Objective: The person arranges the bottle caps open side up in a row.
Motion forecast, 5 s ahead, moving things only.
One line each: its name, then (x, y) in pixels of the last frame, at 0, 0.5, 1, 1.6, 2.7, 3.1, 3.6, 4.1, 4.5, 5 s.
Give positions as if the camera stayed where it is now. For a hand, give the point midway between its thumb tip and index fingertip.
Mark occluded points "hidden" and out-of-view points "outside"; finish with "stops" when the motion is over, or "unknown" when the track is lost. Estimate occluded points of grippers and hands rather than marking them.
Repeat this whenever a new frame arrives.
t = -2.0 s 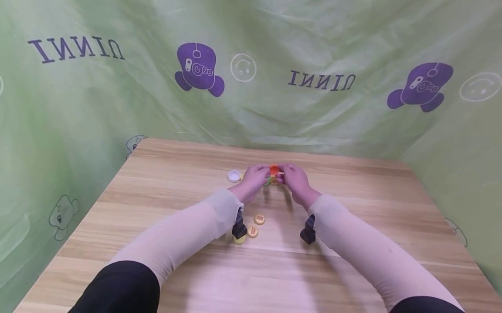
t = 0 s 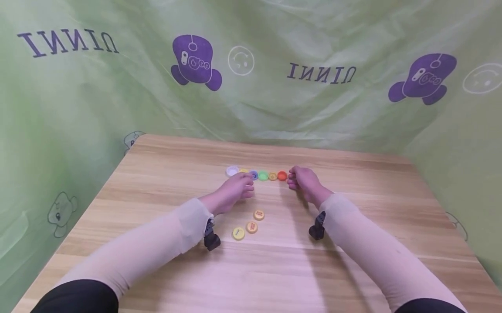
orange-yellow bottle cap: (259, 215) (259, 215) (259, 215) (259, 208) (268, 181) (278, 174) (286, 168) (294, 172) (299, 173) (292, 177)
left hand: (252, 180) (250, 204) (255, 209) (258, 205) (267, 179) (276, 172) (285, 166) (295, 170) (301, 175) (290, 170)
right hand: (290, 173) (273, 201) (266, 214) (264, 206) (273, 183) (283, 171) (294, 164) (299, 168) (300, 172) (298, 173)

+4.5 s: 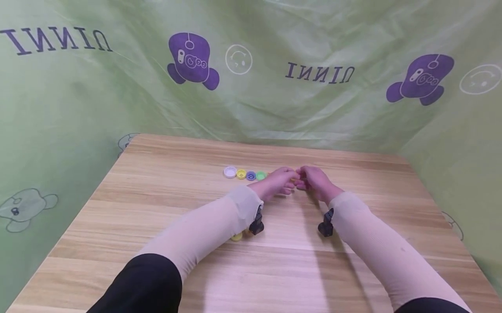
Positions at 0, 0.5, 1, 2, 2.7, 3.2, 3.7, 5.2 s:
orange-yellow bottle cap: (250, 230) (250, 230) (250, 230) (250, 230) (252, 225) (253, 216) (254, 206) (269, 177)
left hand: (300, 176) (289, 171) (266, 172) (248, 215) (247, 218) (250, 211) (252, 201) (266, 173)
right hand: (298, 172) (296, 174) (295, 173) (262, 223) (257, 228) (259, 217) (260, 205) (273, 177)

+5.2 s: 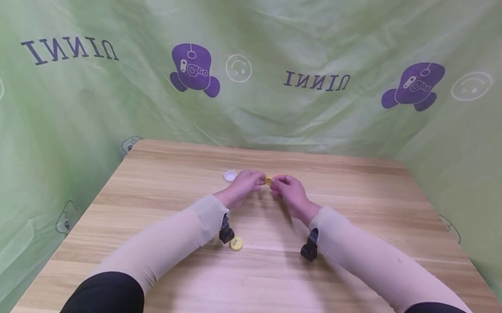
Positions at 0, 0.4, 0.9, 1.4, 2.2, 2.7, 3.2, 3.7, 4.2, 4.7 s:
orange-yellow bottle cap: (268, 181) (277, 176) (286, 172) (301, 173) (308, 181) (300, 181) stops
left hand: (266, 177) (274, 170) (284, 167) (300, 169) (313, 178) (321, 205) (315, 211) (279, 195) (241, 207) (229, 227)
right hand: (273, 181) (281, 173) (294, 168) (304, 171) (308, 178) (305, 181) (303, 180) (305, 180) (274, 206) (252, 233)

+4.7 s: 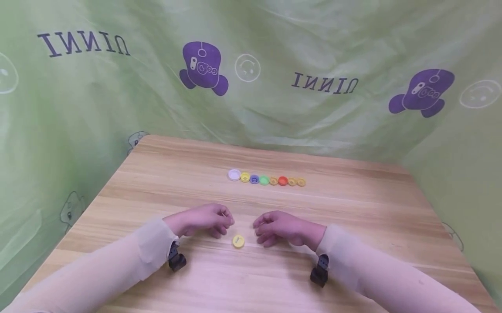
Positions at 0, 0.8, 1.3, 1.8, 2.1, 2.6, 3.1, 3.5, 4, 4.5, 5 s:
yellow bottle cap: (238, 241) (238, 230) (238, 217) (246, 202) (253, 196) (261, 193) (270, 182) (278, 171) (282, 172) (294, 170) (306, 170)
left hand: (232, 225) (233, 231) (234, 217) (242, 203) (249, 197) (258, 194) (269, 184) (278, 174) (281, 172) (295, 168) (309, 168)
right hand: (255, 231) (242, 230) (243, 217) (249, 205) (256, 198) (264, 197) (274, 180) (282, 168) (288, 169) (300, 168) (313, 168)

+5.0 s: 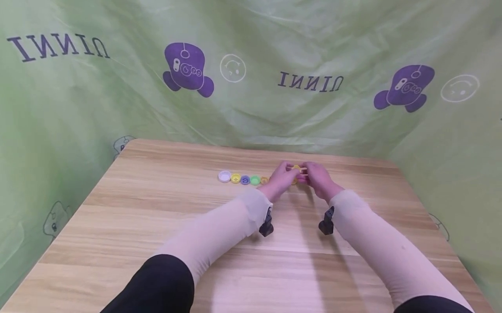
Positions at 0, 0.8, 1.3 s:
yellow bottle cap: (296, 169) (299, 177) (300, 181)
left hand: (298, 167) (312, 180) (299, 175)
right hand: (302, 167) (307, 177) (304, 179)

